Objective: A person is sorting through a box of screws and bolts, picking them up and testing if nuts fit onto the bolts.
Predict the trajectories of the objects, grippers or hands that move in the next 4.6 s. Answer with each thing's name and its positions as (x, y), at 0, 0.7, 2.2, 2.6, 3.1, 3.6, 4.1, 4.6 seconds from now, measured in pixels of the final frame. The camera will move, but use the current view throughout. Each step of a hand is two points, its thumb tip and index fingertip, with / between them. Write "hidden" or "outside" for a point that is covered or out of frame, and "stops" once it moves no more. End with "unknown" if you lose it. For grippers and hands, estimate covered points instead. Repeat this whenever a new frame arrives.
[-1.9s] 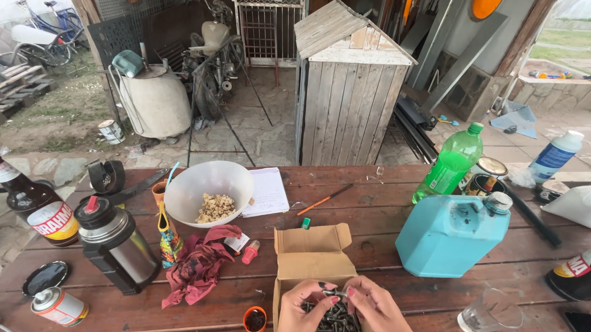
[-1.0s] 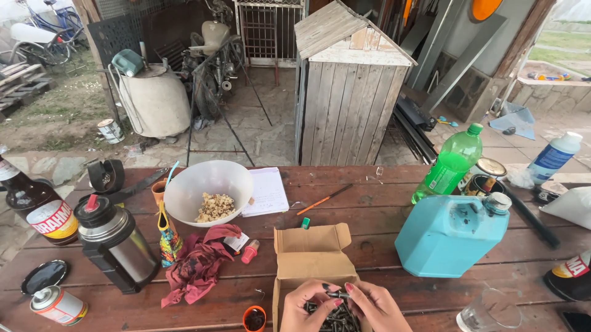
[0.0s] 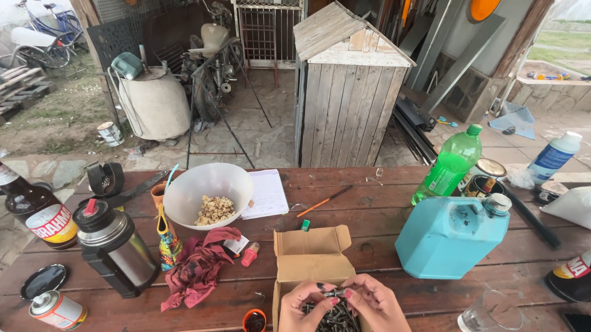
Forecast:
left hand: (336, 299)/(333, 290) (336, 299)/(334, 290) (339, 299)/(338, 289) (336, 298)/(334, 289) (335, 297)/(333, 288) (332, 297)/(330, 290) (253, 318)/(248, 316) (258, 314)/(257, 309)
right hand: (348, 288)/(342, 288) (351, 285)/(346, 295) (351, 280)/(356, 311) (346, 295)/(347, 291) (346, 293)/(345, 295) (340, 292)/(334, 299) (347, 298)/(344, 296) (337, 306)/(334, 306)

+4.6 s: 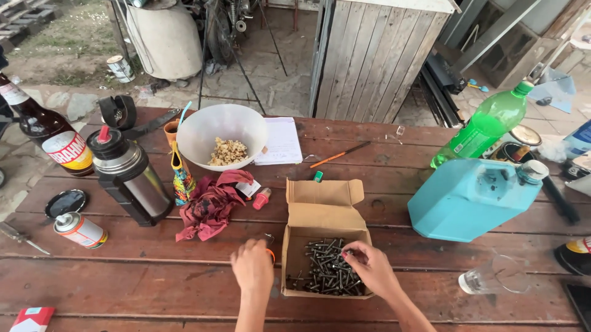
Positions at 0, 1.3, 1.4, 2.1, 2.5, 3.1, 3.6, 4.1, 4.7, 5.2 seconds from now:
left hand: (267, 255)/(267, 249) (304, 265)/(308, 270) (313, 257)/(319, 255) (348, 241)/(348, 241) (359, 249)/(361, 254) (359, 250)/(361, 253) (359, 251)/(361, 254) (355, 249)/(355, 251) stops
right hand: (346, 255)/(343, 255) (340, 271)/(336, 271) (339, 269)/(335, 268) (370, 253)/(368, 238) (378, 242)/(373, 260) (374, 248)/(370, 259) (371, 253)/(367, 252) (367, 256)/(368, 247) stops

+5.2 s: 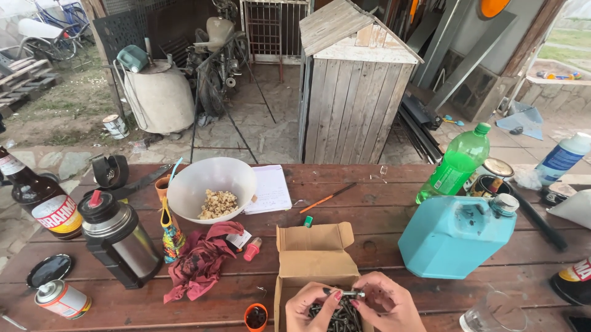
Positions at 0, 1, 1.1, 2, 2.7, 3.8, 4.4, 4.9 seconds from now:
right hand: (354, 300)/(355, 289) (351, 279)/(354, 300) (350, 279)/(350, 295) (346, 293)/(345, 284) (346, 292)/(347, 290) (349, 295)/(351, 289) (347, 296)/(346, 290) (345, 299)/(346, 287)

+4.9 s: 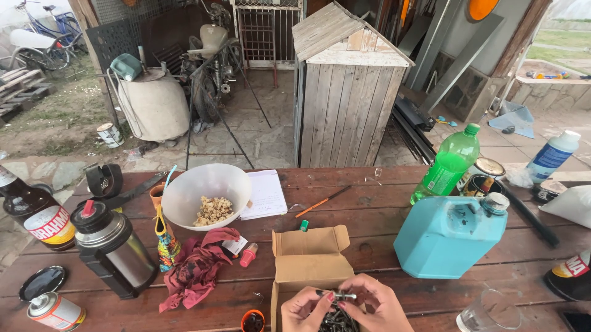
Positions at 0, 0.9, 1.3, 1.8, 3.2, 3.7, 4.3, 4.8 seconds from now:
right hand: (340, 301)/(341, 290) (343, 292)/(345, 304) (340, 298)/(339, 297) (339, 301)/(340, 294) (342, 290)/(338, 301) (349, 284)/(352, 306) (345, 299)/(341, 293) (345, 298)/(341, 295)

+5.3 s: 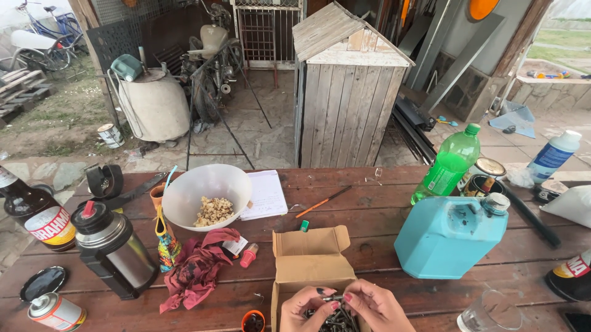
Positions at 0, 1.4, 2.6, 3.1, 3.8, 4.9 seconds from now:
dark metal bolt: (335, 298) (335, 298) (337, 297) (332, 301) (341, 292) (353, 305)
left hand: (338, 302)/(334, 293) (335, 302)/(333, 294) (334, 299)/(332, 291) (332, 303)/(328, 295) (256, 331)/(254, 329) (298, 327)/(296, 319)
right hand: (347, 294)/(344, 301) (347, 295)/(339, 294) (343, 300)/(345, 295) (339, 295)/(331, 303) (344, 292)/(341, 292) (351, 306)/(346, 305)

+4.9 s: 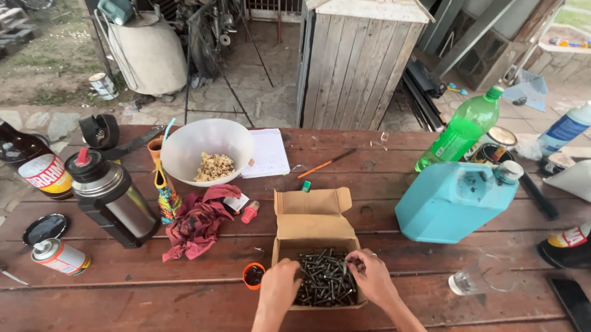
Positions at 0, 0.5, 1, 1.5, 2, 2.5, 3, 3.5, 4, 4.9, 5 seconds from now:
dark metal bolt: hidden hidden hidden hidden (330, 254) (334, 256) (340, 260) (340, 263) (338, 265) (344, 267) (344, 267)
left hand: (297, 280)/(295, 273) (295, 287)/(302, 288) (299, 284)/(303, 286) (309, 277)/(308, 278) (322, 260)/(320, 259) (324, 257)/(323, 257) (328, 259)/(330, 259) (329, 262)/(332, 263) (332, 263)/(332, 267) (333, 264)/(335, 267) (335, 267)/(337, 269)
right hand: (350, 264)/(345, 263) (330, 278)/(324, 273) (330, 274)/(325, 270) (311, 272)/(315, 270) (337, 257)/(332, 248) (338, 263)/(338, 246) (343, 262)/(344, 250) (343, 265)/(342, 258) (344, 255)/(349, 275) (346, 271)/(348, 262) (347, 268)/(348, 266)

